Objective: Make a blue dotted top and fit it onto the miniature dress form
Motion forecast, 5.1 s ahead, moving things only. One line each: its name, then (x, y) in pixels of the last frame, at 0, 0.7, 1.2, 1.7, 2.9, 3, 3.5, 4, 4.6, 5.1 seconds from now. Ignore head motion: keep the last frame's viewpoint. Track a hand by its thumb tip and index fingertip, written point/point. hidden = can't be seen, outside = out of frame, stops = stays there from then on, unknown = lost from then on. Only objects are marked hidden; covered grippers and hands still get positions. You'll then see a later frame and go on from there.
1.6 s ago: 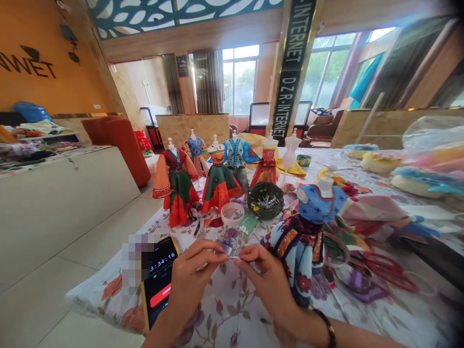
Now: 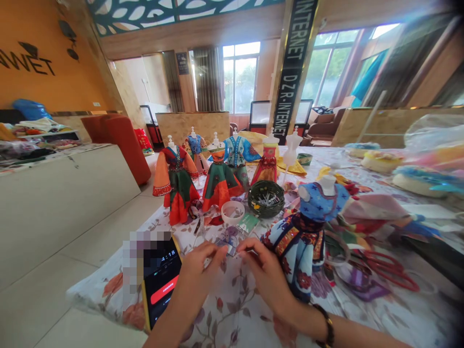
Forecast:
tiny silver beaded chain: (233, 252) (235, 256) (236, 256) (236, 253) (227, 255) (228, 255) (222, 260) (217, 262) (218, 263) hidden
left hand: (227, 246)/(227, 265) (234, 257)/(238, 264) (235, 257)/(240, 263) (234, 253)/(238, 257) (221, 263)/(221, 256) (225, 266)/(224, 258) (224, 280)/(228, 255) (207, 274)/(214, 264) (216, 270)/(222, 272) (201, 265)/(208, 260)
right hand: (242, 251)/(239, 255) (239, 254)/(236, 259) (239, 253)/(236, 260) (242, 251)/(240, 257) (240, 244)/(240, 252) (237, 249)/(239, 252) (222, 259)/(234, 246) (224, 259)/(233, 245) (224, 264)/(223, 249) (229, 267)/(223, 250)

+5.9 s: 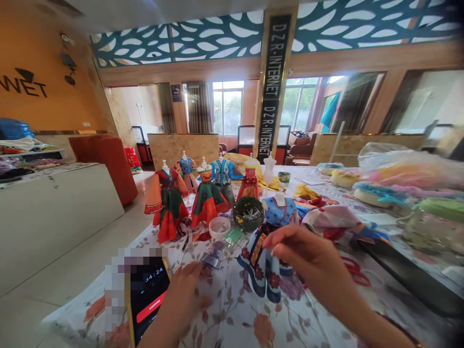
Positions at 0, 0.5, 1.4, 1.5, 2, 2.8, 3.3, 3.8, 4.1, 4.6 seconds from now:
left hand: (202, 299)/(204, 267) (204, 291)/(206, 263) (283, 222)/(263, 198) (283, 220)/(266, 199) (284, 222)/(268, 199) (291, 219)/(270, 195) (293, 217)/(271, 196) (289, 212)/(272, 195) stops
right hand: (270, 246)/(271, 249) (295, 191)/(295, 196) (294, 198)/(294, 209) (295, 198)/(294, 209) (293, 200)/(286, 207) (293, 200)/(285, 208) (292, 200)/(283, 209) (295, 195)/(288, 204) (291, 194)/(289, 202) (290, 196)/(288, 203)

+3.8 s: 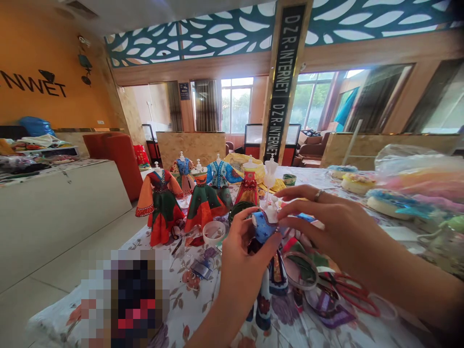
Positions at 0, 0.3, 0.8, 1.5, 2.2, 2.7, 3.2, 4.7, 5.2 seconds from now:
left hand: (279, 232)/(262, 209) (279, 232)/(262, 210) (279, 234)/(261, 211) (204, 254)/(207, 241) (186, 314)/(194, 265) (185, 300)/(194, 265) (180, 296)/(188, 263) stops
right hand: (286, 213)/(279, 222) (281, 212)/(279, 220) (280, 214)/(279, 221) (275, 224)/(282, 222) (262, 301)/(241, 306) (212, 319)/(200, 299) (203, 274)/(193, 275) unknown

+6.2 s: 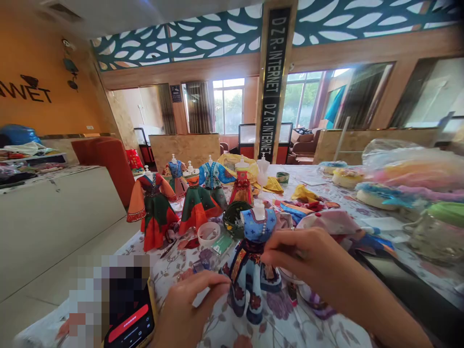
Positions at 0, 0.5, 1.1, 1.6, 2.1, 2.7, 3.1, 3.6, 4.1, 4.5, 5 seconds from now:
tiny silver beaded chain: (260, 268) (280, 255) (281, 255) (279, 255) (282, 265) (283, 253) (279, 246) (282, 243) (276, 237) (271, 231) (270, 229)
left hand: (224, 280)/(227, 287) (171, 274)/(173, 279) (170, 274)/(174, 278) (194, 268)/(192, 276) (282, 278)/(276, 260) (280, 254)/(282, 266) (276, 246)/(272, 253) (276, 243)/(276, 250) (266, 236)/(268, 238) (262, 230)/(259, 228) (259, 228)/(258, 227)
right hand: (257, 253)/(267, 270) (278, 243)/(286, 256) (281, 241)/(295, 254) (278, 241)/(288, 255) (278, 247)/(289, 265) (284, 239)/(292, 260) (282, 234)/(284, 244) (283, 226)/(285, 242) (285, 232)/(282, 216) (285, 226)/(287, 218) (284, 220)/(289, 212)

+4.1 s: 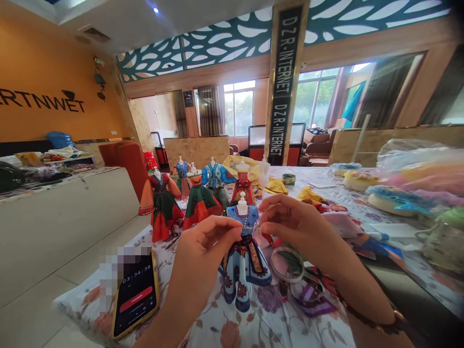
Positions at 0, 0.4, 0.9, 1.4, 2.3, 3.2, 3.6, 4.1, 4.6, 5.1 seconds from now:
tiny silver beaded chain: (251, 229) (247, 224) (247, 222) (245, 220) (241, 219) stops
left hand: (242, 228)/(243, 230) (238, 222)/(238, 221) (236, 220)/(237, 220) (233, 219)/(233, 218) (230, 212)/(234, 202) (229, 209)/(239, 195) (226, 211)/(236, 197) (227, 210)/(237, 198) (227, 208)/(240, 196) (228, 202)/(238, 198)
right hand: (258, 225)/(259, 212) (261, 220)/(263, 213) (261, 215)/(265, 208) (262, 214)/(263, 212) (256, 210)/(255, 205) (254, 206)/(251, 200) (254, 206)/(251, 203) (255, 205)/(251, 201) (256, 204)/(250, 198) (257, 199)/(248, 195)

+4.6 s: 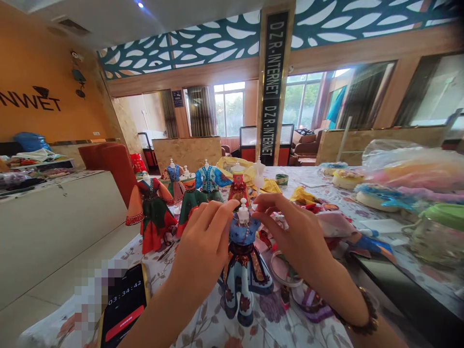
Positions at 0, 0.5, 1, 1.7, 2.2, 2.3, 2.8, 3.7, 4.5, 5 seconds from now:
left hand: (229, 217)/(242, 204) (229, 211)/(239, 206) (234, 209)/(242, 206) (238, 208)/(242, 209) (238, 207)/(242, 208) (238, 208)/(243, 209) (239, 207)/(243, 211) (241, 211)/(243, 216) (241, 217)/(242, 215) (245, 217)/(241, 215)

